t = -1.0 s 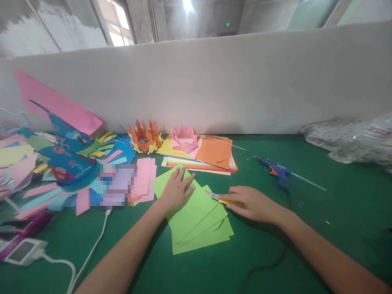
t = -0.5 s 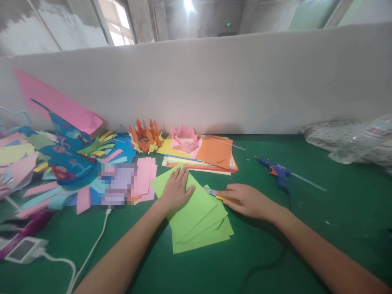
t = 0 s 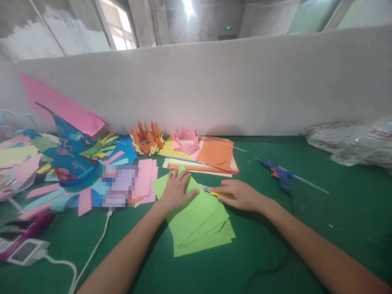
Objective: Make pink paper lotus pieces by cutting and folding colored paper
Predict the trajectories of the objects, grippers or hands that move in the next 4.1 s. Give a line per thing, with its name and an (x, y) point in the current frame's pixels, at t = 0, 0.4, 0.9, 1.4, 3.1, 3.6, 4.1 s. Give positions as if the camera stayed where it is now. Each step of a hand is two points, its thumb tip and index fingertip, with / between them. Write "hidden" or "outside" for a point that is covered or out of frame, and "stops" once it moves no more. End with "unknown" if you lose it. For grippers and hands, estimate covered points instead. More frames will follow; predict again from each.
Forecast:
yellow-handled knife: (214, 193) (218, 200) (214, 196) (206, 187) (212, 177) (216, 180) (216, 180)
light green paper sheet: (186, 207) (191, 216) (191, 216) (191, 216) (182, 204) hidden hidden
light green paper sheet: hidden hidden hidden hidden hidden (189, 213) (209, 174)
left hand: (198, 190)/(192, 175) (197, 192)/(190, 176) (197, 192)/(191, 177) (197, 192)/(188, 175) (156, 169)/(155, 170) unknown
right hand: (219, 196)/(209, 190) (223, 202)/(211, 196) (219, 199)/(210, 193) (209, 189)/(201, 183) (204, 185)/(194, 178) (197, 201)/(190, 192) (220, 166)/(213, 159)

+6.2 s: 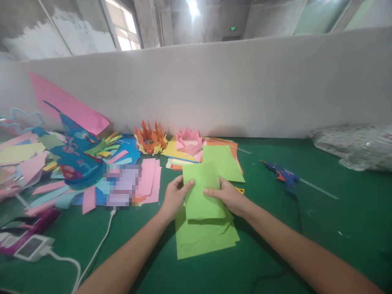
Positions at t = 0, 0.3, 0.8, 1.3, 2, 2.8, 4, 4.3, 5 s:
light green paper sheet: (203, 191) (201, 190) (202, 192) (202, 192) (203, 192) (199, 197) (194, 201) stops
left hand: (195, 181)/(194, 177) (196, 182)/(193, 179) (191, 177)/(191, 183) (191, 178)/(189, 180) (191, 178)/(188, 178) (186, 186)/(189, 187) (184, 191)/(182, 193) stops
right hand: (204, 190)/(202, 175) (203, 190)/(201, 177) (203, 191)/(202, 178) (203, 191)/(203, 177) (203, 191)/(203, 177) (201, 196)/(204, 171) (197, 201)/(194, 201) stops

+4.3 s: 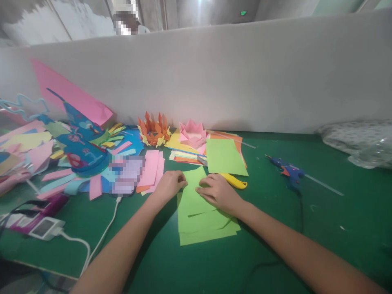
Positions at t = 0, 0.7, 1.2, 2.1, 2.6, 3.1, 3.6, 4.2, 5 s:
yellow-handled knife: (224, 175) (224, 175) (224, 175) (224, 175) (224, 175) (224, 175) (223, 174) (228, 189) (231, 189)
light green paper sheet: (197, 193) (197, 192) (197, 193) (197, 194) (198, 194) (197, 194) (189, 187) (185, 185) (185, 186)
pile of green paper pieces: (208, 222) (208, 222) (208, 222) (208, 222) (208, 222) (208, 221) (202, 211) stops
left hand: (186, 183)/(186, 184) (185, 182)/(185, 184) (184, 182)/(185, 185) (203, 194)/(197, 187) (206, 200)/(200, 183) (205, 199)/(198, 183) (203, 191)/(192, 175) (186, 177)/(188, 171) (193, 181)/(188, 170)
right hand: (200, 192)/(196, 192) (200, 192)/(196, 192) (199, 192)/(195, 192) (204, 183)/(203, 185) (206, 182)/(204, 180) (215, 204)/(219, 206) (226, 180)/(224, 178) (240, 190)/(225, 182) (241, 189)/(227, 182)

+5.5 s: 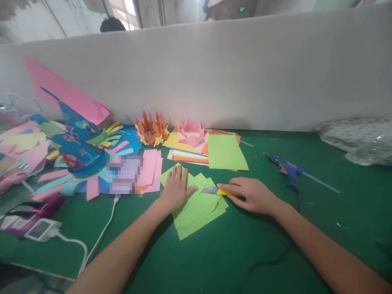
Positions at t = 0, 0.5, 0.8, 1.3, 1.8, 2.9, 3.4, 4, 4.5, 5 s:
yellow-handled knife: (222, 192) (221, 195) (221, 194) (223, 192) (219, 191) (215, 186) (215, 187) (216, 188) (213, 186) (208, 180)
right hand: (230, 194)/(218, 187) (228, 198)/(216, 190) (228, 197)/(216, 190) (230, 195)/(218, 189) (226, 194)/(215, 186) (218, 188)/(209, 180) (219, 189)/(210, 181) (221, 190)/(211, 183) (218, 188)/(209, 181) (212, 182)/(204, 175)

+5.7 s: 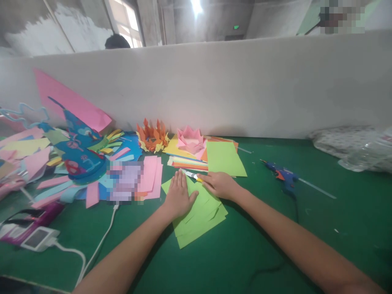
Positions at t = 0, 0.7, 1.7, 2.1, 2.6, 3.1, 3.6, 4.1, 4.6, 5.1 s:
yellow-handled knife: (201, 180) (231, 159) (234, 159) stops
light green paper sheet: (184, 197) (184, 198) (185, 193) (195, 200) (199, 205) (201, 206) (200, 204) (201, 203) (203, 202) (205, 203)
pile of green paper pieces: (199, 219) (199, 219) (197, 218) (198, 211) (198, 214) (199, 212) (198, 210) (197, 209) (198, 207) (201, 207)
left hand: (197, 191)/(185, 174) (197, 190)/(186, 173) (175, 177)/(176, 174) (191, 198)/(188, 184) (197, 228)/(198, 186) (203, 230)/(205, 193) (198, 230)/(203, 203) (202, 231)/(203, 204) (204, 232)/(204, 203) (203, 228)/(205, 201)
right hand: (204, 183)/(199, 176) (231, 158)/(231, 155) (214, 194)/(205, 186) (215, 191)/(209, 185) (213, 225)/(203, 185) (211, 227)/(201, 191) (216, 226)/(206, 206) (211, 181)/(213, 164) (209, 172)/(210, 160) (216, 203)/(206, 205)

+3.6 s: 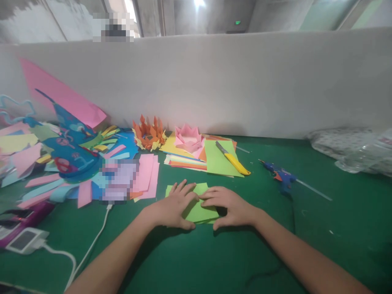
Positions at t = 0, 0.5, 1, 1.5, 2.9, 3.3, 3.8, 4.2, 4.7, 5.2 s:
light green paper sheet: (196, 204) (198, 204) (199, 203) (201, 204) (197, 206) (199, 206) (201, 196) stops
left hand: (193, 231)/(199, 203) (198, 232)/(199, 204) (199, 233)/(200, 204) (199, 229)/(201, 201) (205, 212)/(200, 190) (207, 207)/(198, 187) (198, 185)/(190, 175) (194, 179)/(192, 191) (196, 180)/(194, 192) (199, 182)/(196, 193)
right hand: (212, 227)/(202, 206) (207, 181)/(210, 163) (206, 172)/(207, 159) (213, 204)/(202, 206) (211, 207)/(206, 191) (208, 205)/(201, 192) (217, 179)/(221, 164) (211, 177)/(212, 176) (204, 191)/(202, 191) (203, 192)/(199, 191)

